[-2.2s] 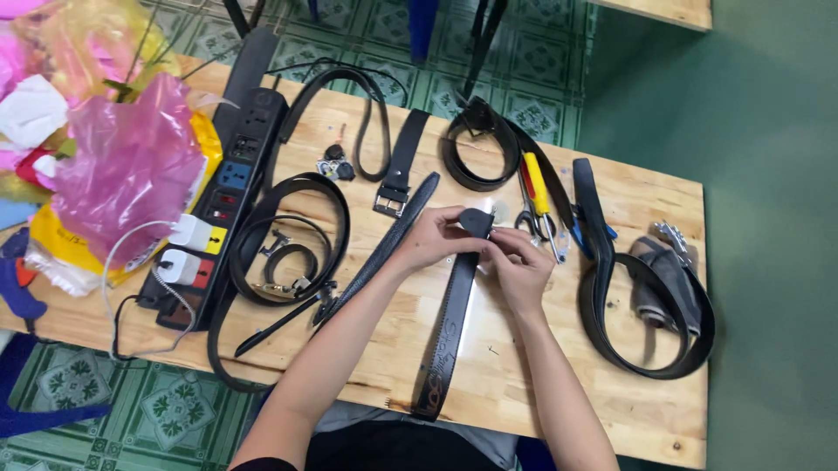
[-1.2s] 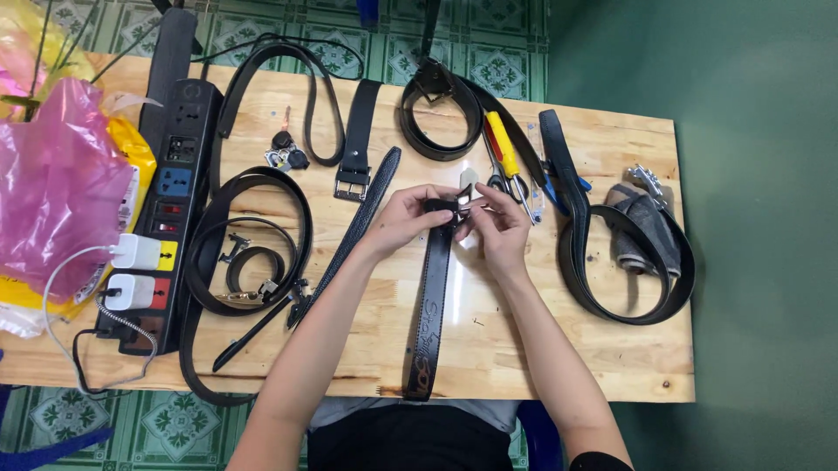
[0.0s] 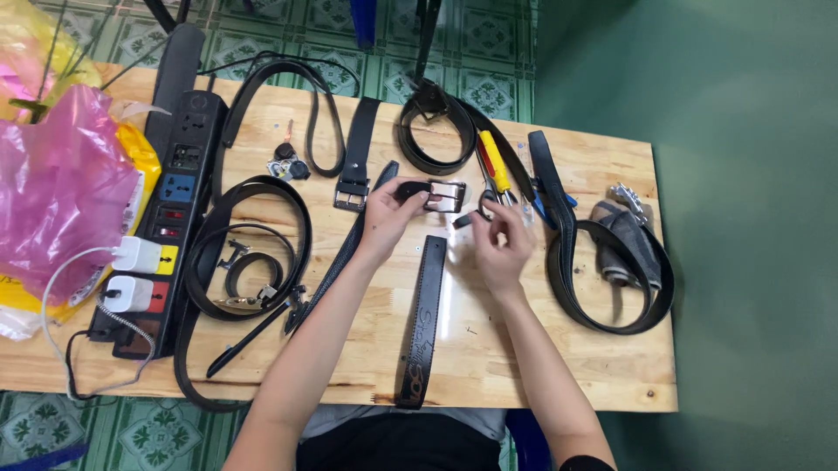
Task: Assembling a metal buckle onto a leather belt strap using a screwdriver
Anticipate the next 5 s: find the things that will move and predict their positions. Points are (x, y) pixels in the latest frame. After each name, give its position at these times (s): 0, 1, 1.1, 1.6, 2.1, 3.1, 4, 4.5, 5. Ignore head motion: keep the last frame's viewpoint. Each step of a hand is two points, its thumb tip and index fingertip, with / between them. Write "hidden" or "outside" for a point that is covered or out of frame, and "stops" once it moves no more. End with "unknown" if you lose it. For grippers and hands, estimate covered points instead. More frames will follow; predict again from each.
metal buckle with black leather tab: (433, 196) (437, 200) (435, 197) (430, 206) (445, 215) stops
left hand: (427, 195)/(424, 179) (431, 197)/(427, 180) (431, 199)/(428, 182) (439, 211)/(436, 194) (449, 220)/(447, 201) (442, 219)/(446, 200) (438, 206)/(436, 189) stops
right hand: (473, 214)/(486, 201) (526, 378)/(515, 397) (509, 300)/(500, 322) (453, 232)/(466, 210) (444, 234)/(459, 221) (457, 231)/(457, 234) (496, 220)/(496, 214) (489, 218)/(496, 216) (489, 216)/(494, 214)

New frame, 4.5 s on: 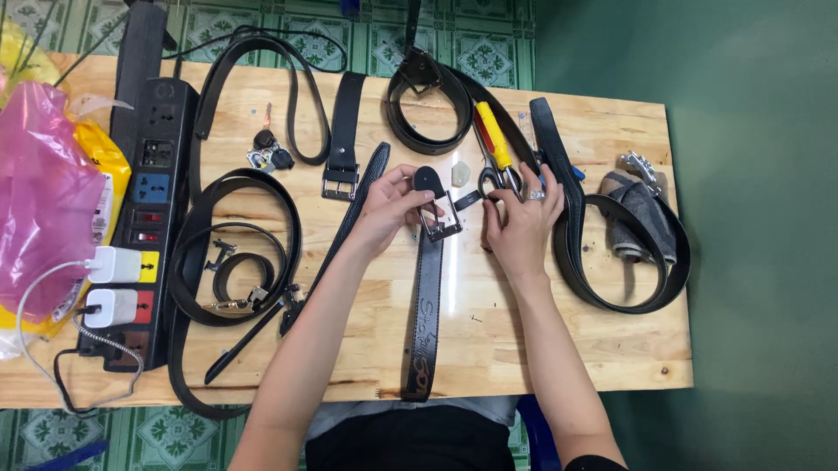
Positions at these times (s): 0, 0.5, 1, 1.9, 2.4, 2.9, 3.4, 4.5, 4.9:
metal buckle with black leather tab: (435, 205) (435, 207) (422, 185) (446, 209) (425, 184) (430, 209) (432, 215) (441, 213) (442, 213)
small black leather keeper loop: (467, 200) (467, 200) (467, 200) (467, 200) (458, 212) (482, 205) (462, 220) (454, 213) (447, 211)
left hand: (435, 195)/(432, 178) (436, 196)/(433, 180) (422, 182)/(414, 161) (448, 217)/(448, 189) (426, 190)/(421, 160) (441, 207)/(439, 187) (443, 214)/(441, 193) (450, 222)/(445, 194) (451, 225)/(448, 193)
right hand: (488, 201)/(494, 198) (487, 199)/(493, 198) (433, 243)/(444, 220) (475, 211)/(474, 203) (459, 215)/(463, 208) (470, 206)/(481, 205) (456, 220)/(461, 221) (462, 215)/(467, 197) (466, 213)/(474, 192)

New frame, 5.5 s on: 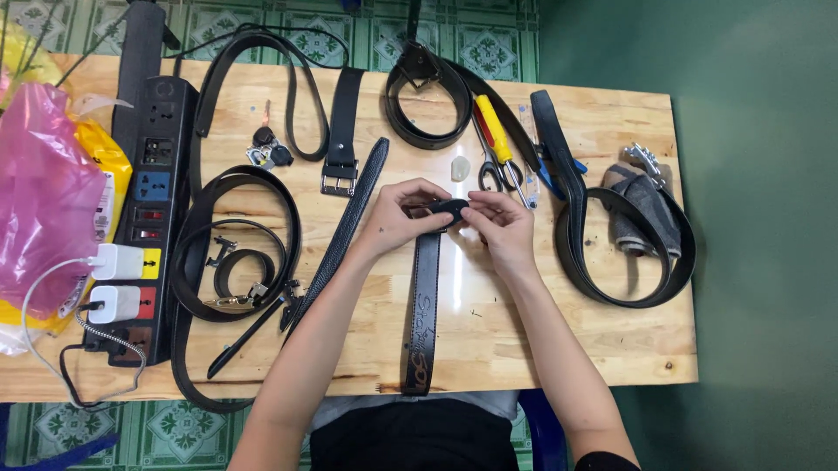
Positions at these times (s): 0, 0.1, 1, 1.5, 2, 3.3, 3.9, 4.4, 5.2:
metal buckle with black leather tab: (443, 213) (444, 213) (402, 183) (404, 200) (408, 212) (409, 227) (410, 249) (444, 195) (441, 181)
black leather belt strap with lettering: (423, 309) (423, 309) (423, 309) (434, 293) (456, 297) (478, 298) (494, 308) (467, 295) (455, 295)
small black leather keeper loop: (440, 209) (441, 209) hidden hidden hidden (414, 227) (406, 249) (421, 225) (444, 190)
left hand: (451, 221)/(450, 194) (451, 219)/(450, 194) (408, 173)/(395, 159) (410, 188)/(408, 170) (420, 200)/(419, 183) (425, 213)/(423, 206) (430, 239)/(433, 231) (408, 184)/(414, 188) (430, 188)/(436, 179)
right hand: (464, 210)/(473, 191) (463, 211)/(472, 191) (408, 263)/(430, 228) (446, 234)/(452, 206) (462, 217)/(459, 204) (455, 222)/(448, 205) (434, 258)/(422, 256) (460, 216)/(457, 214) (447, 225)/(444, 213)

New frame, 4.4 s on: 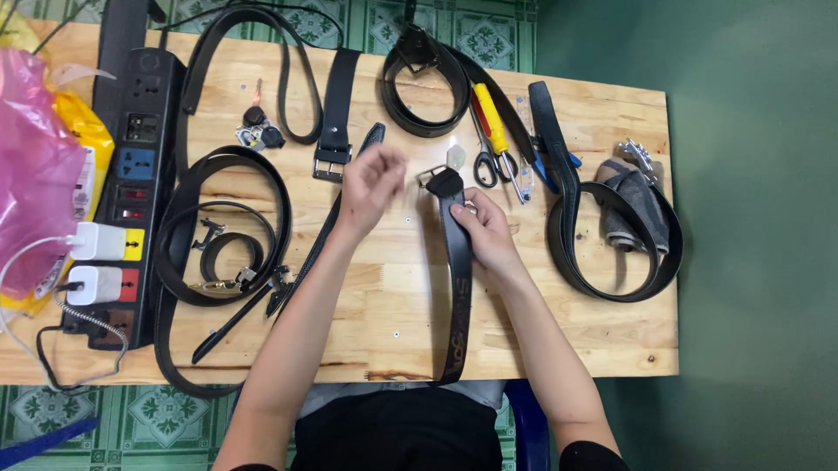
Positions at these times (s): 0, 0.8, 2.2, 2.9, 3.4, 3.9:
small black leather keeper loop: (416, 212) (440, 177) (441, 187) stops
left hand: (404, 169)/(410, 173) (425, 175)/(432, 166) (432, 185)/(428, 183) (439, 219)/(439, 180) (440, 217)/(441, 183) (440, 226)/(443, 183)
right hand: (455, 204)/(452, 202) (441, 213)/(439, 201) (456, 197)/(456, 188) stops

